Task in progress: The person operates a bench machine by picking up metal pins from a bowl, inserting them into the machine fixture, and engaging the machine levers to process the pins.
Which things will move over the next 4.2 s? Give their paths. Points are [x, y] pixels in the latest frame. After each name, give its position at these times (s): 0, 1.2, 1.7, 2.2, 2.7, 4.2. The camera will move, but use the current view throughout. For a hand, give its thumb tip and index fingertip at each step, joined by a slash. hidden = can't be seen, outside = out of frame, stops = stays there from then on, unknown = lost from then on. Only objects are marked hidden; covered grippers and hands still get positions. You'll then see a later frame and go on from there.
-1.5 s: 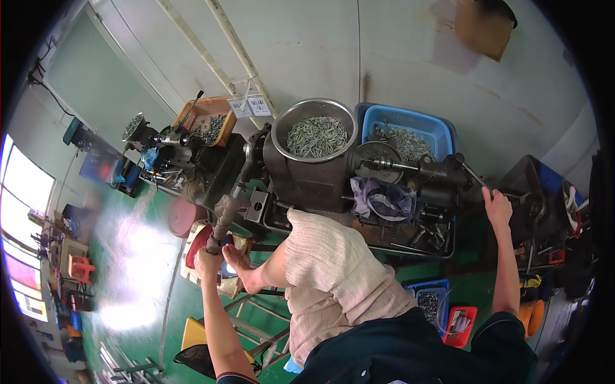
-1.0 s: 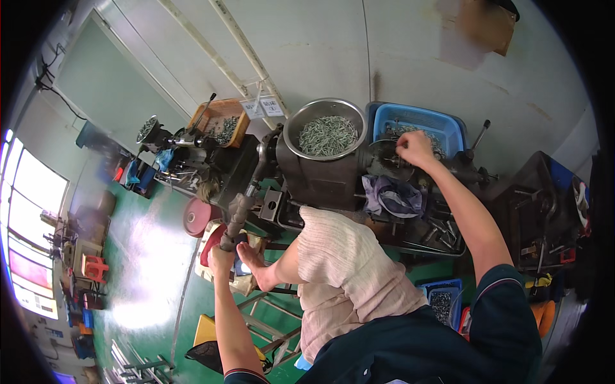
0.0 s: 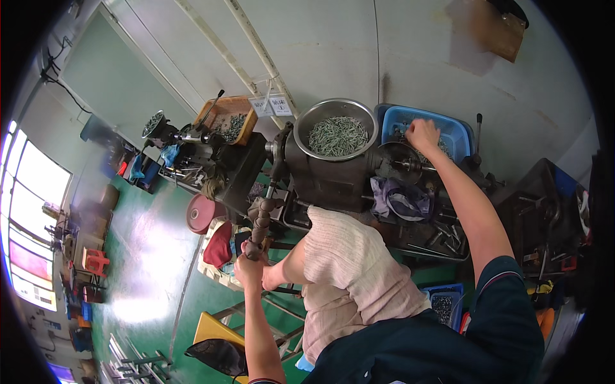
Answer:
long tape-wrapped clamp lever: [264, 209] [264, 208] [263, 208] [263, 208] [263, 208] [246, 205]
steel feed lever with black grip: [479, 133] [479, 133] [479, 133] [479, 133] [479, 133] [493, 178]
small metal pin: hidden [326, 139] [362, 106] [384, 153] [382, 157] [383, 161]
left hand: [259, 253]/[249, 257] [258, 252]/[249, 256] [258, 254]/[249, 257] [256, 254]/[249, 257] [257, 254]/[249, 258] [236, 246]/[228, 247]
right hand: [407, 132]/[410, 129] [335, 144]/[333, 143] [366, 107]/[363, 106] [389, 157]/[387, 153] [387, 161]/[385, 157] [502, 189]/[510, 200]

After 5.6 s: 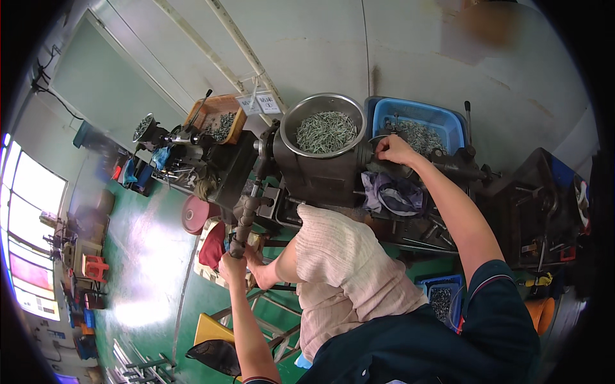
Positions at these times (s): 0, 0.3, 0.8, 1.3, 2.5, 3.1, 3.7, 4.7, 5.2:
steel feed lever with black grip: [468, 121] [468, 121] [468, 121] [468, 121] [468, 121] [468, 121] [468, 121] [489, 171] [488, 170]
small metal pin: hidden hidden hidden [328, 122] [377, 152] stops
left hand: [243, 252]/[235, 253] [254, 252]/[245, 258] [252, 252]/[244, 257] [254, 252]/[245, 257] [253, 253]/[244, 257] [253, 252]/[244, 257] [230, 247]/[222, 246] [233, 245]/[224, 246] [235, 244]/[224, 246]
right hand: [380, 157]/[379, 153] [385, 155]/[383, 152] [338, 141]/[339, 133] [335, 116]/[339, 117] [382, 155]/[381, 152] [380, 157]/[380, 154] [395, 137]/[397, 137] [498, 182]/[507, 194] [498, 181]/[507, 189]

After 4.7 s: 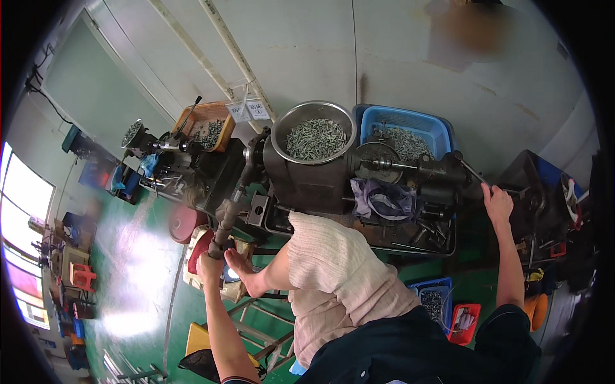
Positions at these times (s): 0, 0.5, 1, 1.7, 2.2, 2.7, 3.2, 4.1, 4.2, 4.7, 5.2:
long tape-wrapped clamp lever: [229, 213] [229, 214] [228, 213] [245, 214] [244, 214] [244, 215] [245, 214] [245, 215] [246, 214] [228, 213] [227, 213]
steel feed lever with black grip: [476, 174] [474, 173] [457, 128] [457, 128] [457, 128] [457, 128] [457, 128] [457, 128] [457, 128] [457, 128] [472, 155]
small metal pin: hidden hidden hidden hidden hidden [318, 146] [370, 144] [364, 160] [364, 161] [365, 158] [364, 163]
left hand: [221, 254]/[212, 256] [223, 253]/[212, 256] [221, 254]/[212, 256] [240, 263]/[233, 266] [241, 261]/[233, 264] [242, 261]/[232, 266] [242, 261]/[233, 265] [242, 263]/[232, 267] [242, 262]/[233, 266] [219, 256]/[212, 255] [218, 258]/[212, 256]
right hand: [484, 184]/[494, 195] [484, 183]/[493, 191] [386, 149]/[386, 147] [366, 162]/[364, 158] [342, 129]/[344, 121] [326, 142]/[325, 140] [372, 143]/[372, 142] [367, 163]/[366, 159] [367, 164]/[367, 161] [372, 155]/[371, 154] [472, 150]/[477, 152]

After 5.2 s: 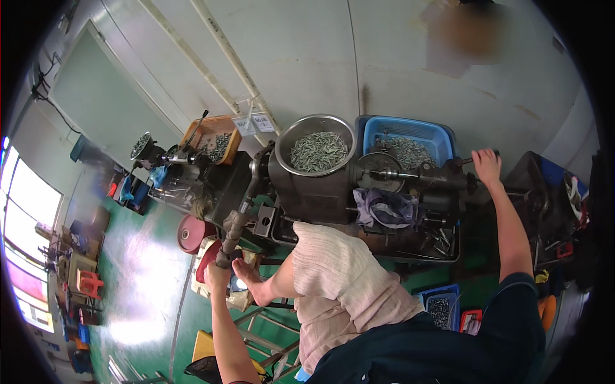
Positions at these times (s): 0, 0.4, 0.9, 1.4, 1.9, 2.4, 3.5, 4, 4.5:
long tape-wrapped clamp lever: [236, 223] [238, 221] [238, 220] [235, 223] [250, 223] stops
steel feed lever with black grip: [473, 159] [477, 179] [475, 179] [455, 131] stops
small metal pin: hidden hidden hidden hidden hidden hidden [326, 142] [370, 145] [369, 168]
left hand: [227, 266]/[221, 264] [226, 264]/[220, 265] [229, 263]/[219, 265] [228, 264]/[219, 264] [246, 271]/[238, 274] [252, 270]/[242, 275] stops
right hand: [474, 155]/[480, 156] [486, 187]/[495, 196] [485, 189]/[494, 198] [422, 152]/[425, 148] [372, 171]/[372, 169] [386, 140]/[390, 135] [330, 140]/[329, 138] [369, 145]/[373, 145] [373, 170]/[372, 166]

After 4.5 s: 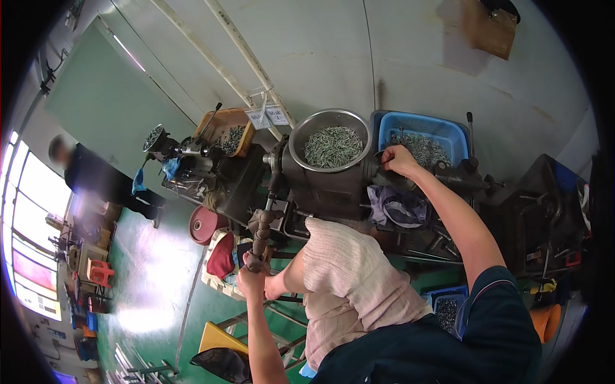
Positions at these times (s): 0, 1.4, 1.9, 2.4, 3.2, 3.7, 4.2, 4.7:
long tape-wrapped clamp lever: [264, 219] [255, 218] [245, 219] [248, 218] [252, 217] [246, 219] [264, 219] [265, 221]
steel feed lever with black grip: [471, 132] [471, 132] [471, 132] [491, 177] [488, 179] [467, 132] stops
left hand: [261, 264]/[251, 270] [244, 263]/[237, 263] [234, 260]/[229, 258] [235, 260]/[230, 259] [241, 257]/[233, 257] [240, 256]/[230, 258] [256, 266]/[250, 268] [261, 266]/[246, 256]
right hand: [385, 168]/[384, 163] [381, 170]/[382, 168] [437, 133]/[447, 133] [503, 185]/[512, 196] [502, 188]/[510, 195] [400, 159]/[401, 157] [384, 170]/[383, 167] [372, 121]/[381, 108]

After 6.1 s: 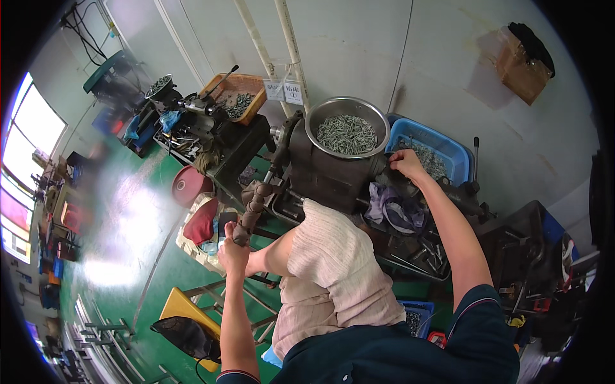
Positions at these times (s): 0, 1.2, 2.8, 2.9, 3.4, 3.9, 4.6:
long tape-wrapped clamp lever: [259, 195] [245, 189] [242, 186] [241, 187] [243, 186] [261, 194] [260, 195]
steel feed lever with black grip: [476, 156] [476, 156] [489, 207] [490, 204] [486, 174] stops
left hand: [244, 239]/[231, 225] [225, 227]/[214, 228] [225, 225]/[214, 222] [224, 225]/[213, 222] [223, 225]/[214, 222] [241, 241]/[237, 237] [240, 244]/[231, 227]
right hand: [392, 164]/[391, 162] [388, 170]/[390, 164] [495, 219]/[501, 228] [498, 216]/[505, 218] [401, 156]/[402, 156] [393, 165]/[394, 165] [362, 133]/[365, 128]

